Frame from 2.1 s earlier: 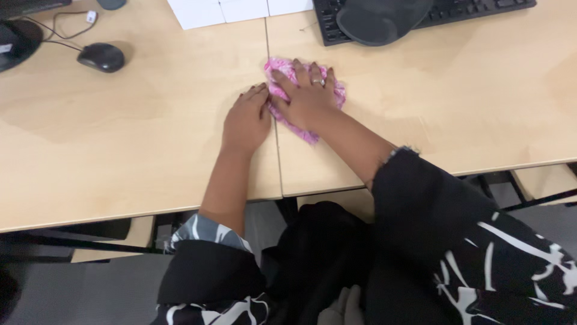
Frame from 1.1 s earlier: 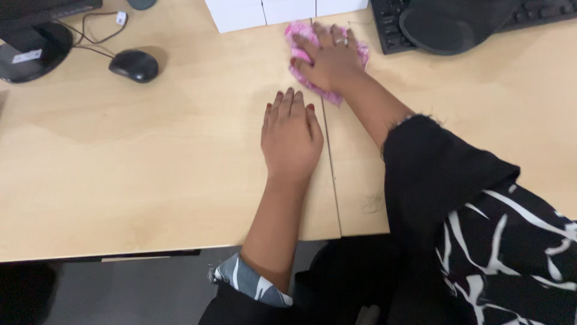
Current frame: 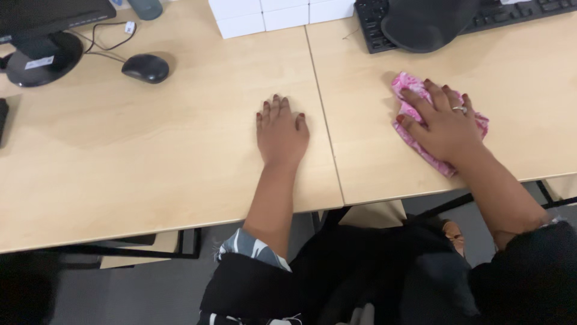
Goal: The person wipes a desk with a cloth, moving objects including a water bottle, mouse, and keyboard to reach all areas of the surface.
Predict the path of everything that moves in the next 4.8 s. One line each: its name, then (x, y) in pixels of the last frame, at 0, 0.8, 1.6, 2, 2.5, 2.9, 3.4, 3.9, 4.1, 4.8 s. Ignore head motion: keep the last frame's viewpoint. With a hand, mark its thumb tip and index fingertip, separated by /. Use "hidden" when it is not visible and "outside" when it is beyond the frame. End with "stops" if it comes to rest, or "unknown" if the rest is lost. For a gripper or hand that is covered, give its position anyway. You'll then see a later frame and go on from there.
pink patterned cloth: (437, 123) (399, 135) (364, 92) (326, 54) (280, 132) (301, 109) (292, 114) (164, 147) (120, 189) (278, 188)
left hand: (299, 117)/(282, 100) (310, 131)/(299, 109) (243, 147)/(237, 123) (243, 144)/(235, 117) (254, 152)/(240, 124) (207, 110)/(198, 85) (180, 91)/(175, 72) (109, 87)/(119, 80) (69, 108)/(75, 94) (179, 125)/(169, 104)
right hand: (400, 120)/(405, 91) (366, 127)/(370, 101) (332, 90)/(336, 60) (294, 56)/(301, 32) (249, 132)/(250, 101) (264, 110)/(276, 77) (260, 114)/(268, 83) (119, 150)/(133, 112) (78, 202)/(86, 172) (255, 211)/(253, 164)

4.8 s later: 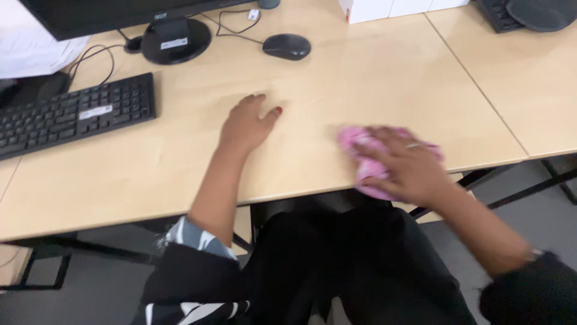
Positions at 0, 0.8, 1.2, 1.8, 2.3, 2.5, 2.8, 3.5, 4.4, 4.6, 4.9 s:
pink patterned cloth: (386, 160) (421, 124) (342, 87) (327, 46) (322, 51) (327, 61) (338, 80) (330, 68) (320, 41) (320, 40) (303, 45)
black wired mouse: (287, 47) (269, 66) (245, 80) (243, 69) (235, 78) stops
grey-blue water bottle: (269, 4) (269, 4) (269, 4) (269, 4) (269, 4) (269, 4) (269, 4) (269, 4) outside outside outside
left hand: (278, 111)/(262, 95) (295, 78)/(286, 70) (261, 94)/(251, 77) (270, 94)/(257, 72) (297, 122)/(288, 100) (298, 111)/(289, 91) (301, 95)/(296, 75) (317, 25)/(283, 9) outside outside outside
right hand: (363, 182)/(356, 142) (386, 123)/(397, 94) (312, 85)/(327, 62) (304, 41)/(326, 23) (298, 50)/(318, 29) (300, 59)/(321, 36) (308, 78)/(330, 53) (302, 64)/(324, 40) (298, 39)/(323, 21) (295, 39)/(310, 19) (278, 43)/(281, 38)

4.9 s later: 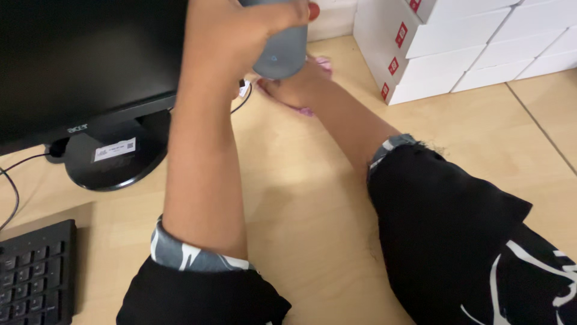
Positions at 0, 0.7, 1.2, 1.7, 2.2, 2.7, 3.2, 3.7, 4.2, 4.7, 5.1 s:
pink patterned cloth: (299, 83) (252, 122) (315, 175) (293, 109) (208, 128) (338, 203) (346, 202) (330, 162) (262, 98) (233, 111) (238, 144)
grey-blue water bottle: (279, 32) outside outside (281, 24) (301, 15) outside outside (358, 26) stops
left hand: (305, 9)/(289, 8) (336, 13)/outside (321, 21)/outside (334, 27)/outside (344, 48)/(297, 6) (345, 63)/(303, 18) (367, 59)/(326, 13) (206, 149)/(186, 128) (155, 147)/(146, 143) (105, 144)/(108, 142) (146, 152)/(143, 147)
right hand: (261, 85)/(265, 71) (209, 140)/(197, 115) (291, 205)/(266, 174) (264, 92)/(273, 58) (217, 154)/(198, 121) (318, 233)/(285, 217) (316, 230)/(301, 201) (289, 171)/(288, 126) (218, 89)/(227, 72) (191, 98)/(204, 101) (216, 166)/(201, 137)

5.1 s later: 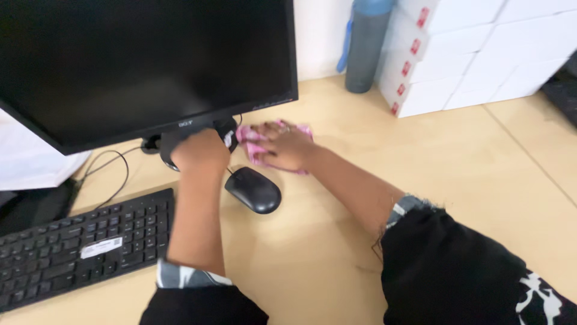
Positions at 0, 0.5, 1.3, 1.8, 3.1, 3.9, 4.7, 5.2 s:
pink patterned cloth: (275, 144) (326, 180) (259, 157) (235, 219) (238, 230) (320, 163) outside (300, 315)
black wired mouse: (253, 190) (244, 180) (206, 151) (201, 155) (213, 158) (189, 158) (198, 195) (196, 192)
left hand: (217, 143)/(211, 143) (269, 185)/(232, 156) (216, 139)/(190, 130) (210, 147)/(185, 138) (230, 164)/(201, 143) (207, 161)/(176, 143) (210, 191)/(186, 167) (208, 193)/(185, 162)
right hand: (259, 159)/(248, 140) (306, 196)/(297, 168) (229, 168)/(235, 137) (209, 246)/(197, 218) (211, 262)/(198, 232) (288, 171)/(290, 140) outside outside/(253, 322)

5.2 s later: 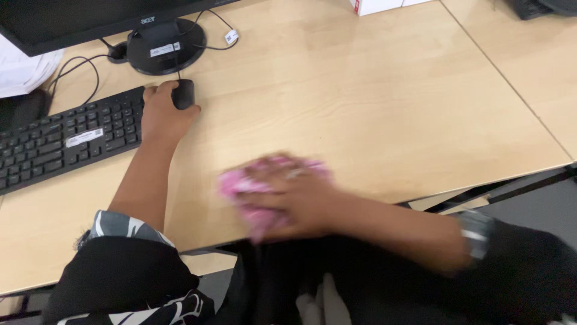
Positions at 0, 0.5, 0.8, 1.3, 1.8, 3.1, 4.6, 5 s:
pink patterned cloth: (273, 192) (394, 93) (307, 116) (327, 91) (350, 125) (347, 54) (249, 42) (259, 52)
left hand: (197, 112)/(175, 84) (276, 91)/(262, 68) (270, 77)/(253, 64) (265, 78)/(248, 68) (275, 86)/(259, 73) (283, 100)/(267, 82) (291, 102)/(274, 82) (293, 102)/(278, 82)
right hand: (263, 243)/(235, 197) (360, 97)/(372, 63) (276, 127)/(279, 92) (309, 95)/(307, 68) (331, 134)/(319, 105) (317, 55)/(331, 30) (229, 43)/(233, 40) (244, 64)/(239, 40)

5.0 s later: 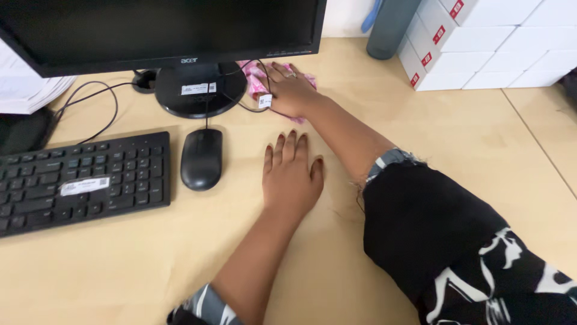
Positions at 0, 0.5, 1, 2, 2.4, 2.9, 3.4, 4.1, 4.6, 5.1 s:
pink patterned cloth: (280, 89) (290, 117) (326, 175) (296, 106) (272, 155) (271, 117) (198, 154) (236, 238) (291, 160) (276, 170)
black wired mouse: (202, 159) (208, 141) (292, 94) (316, 76) stops
black keyboard with white sticker: (70, 184) (70, 184) (70, 184) (70, 184) (70, 184) (11, 184) outside outside outside outside
left hand: (318, 161)/(302, 134) (225, 151)/(199, 122) (309, 105)/(285, 87) (217, 143)/(204, 115) (170, 148)/(161, 124) (173, 158)/(161, 131) (148, 148)/(142, 125) (159, 158)/(156, 135) (173, 164)/(159, 144) (291, 144)/(266, 121)
right hand: (262, 99)/(261, 73) (266, 130)/(265, 102) (296, 193)/(290, 157) (260, 110)/(272, 79) (244, 170)/(240, 132) (239, 125)/(245, 93) (155, 170)/(155, 130) (216, 282)/(186, 243) (254, 172)/(257, 133) (335, 119)/(314, 101)

